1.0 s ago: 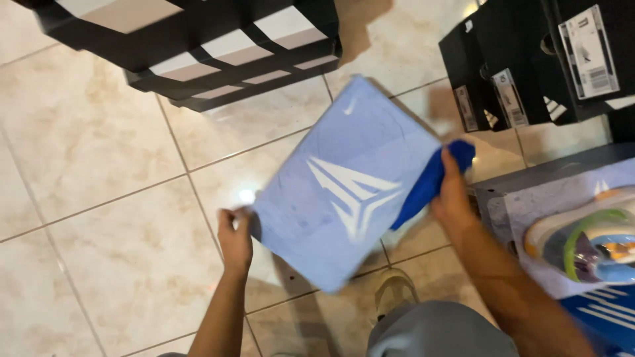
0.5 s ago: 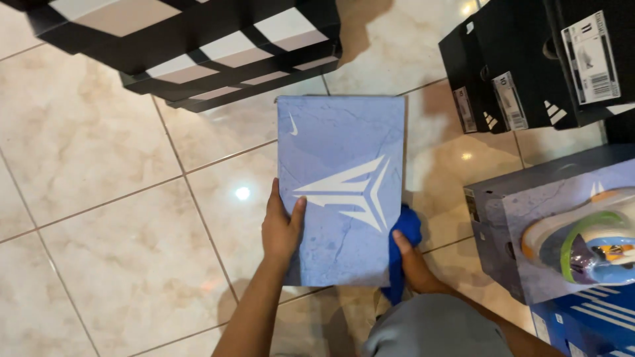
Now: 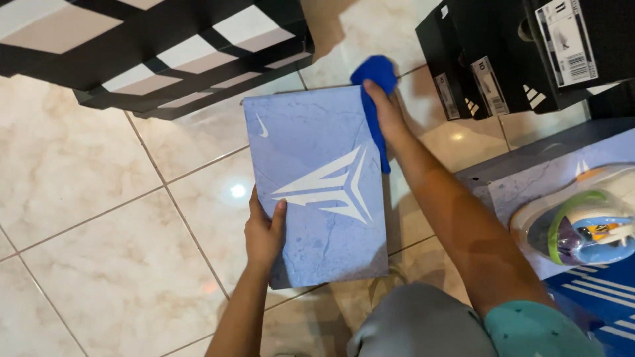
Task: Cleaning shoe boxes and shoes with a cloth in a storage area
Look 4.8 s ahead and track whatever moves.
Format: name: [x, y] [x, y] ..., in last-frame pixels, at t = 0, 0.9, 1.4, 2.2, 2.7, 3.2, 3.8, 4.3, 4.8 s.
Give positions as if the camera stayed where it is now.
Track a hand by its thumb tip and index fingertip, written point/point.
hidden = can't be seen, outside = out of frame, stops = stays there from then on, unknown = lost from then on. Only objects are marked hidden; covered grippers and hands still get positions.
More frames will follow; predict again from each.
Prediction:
light blue Nike shoe box: [317, 186] [314, 182] [304, 176] [327, 194] [297, 223] [232, 238] [233, 225] [242, 226] [244, 228]
blue cleaning cloth: [374, 94] [396, 217] [409, 190] [407, 206] [287, 269] [198, 180] [218, 247] [198, 170] [273, 217]
left hand: [284, 199]/[256, 184] [307, 214]/[270, 220] [307, 215]/[275, 218] [295, 205]/[268, 189] [138, 239]/[181, 181] [121, 252]/[115, 206] [109, 242]/[99, 196] [127, 238]/[114, 192] [128, 237]/[119, 191]
right hand: [359, 83]/[368, 81] [380, 227]/[381, 224] [403, 175]/[402, 175] [401, 192]/[401, 185] [314, 342]/[266, 287] [201, 271]/[176, 196] [244, 329]/[200, 304] [214, 261]/[194, 203] [285, 271]/[260, 236]

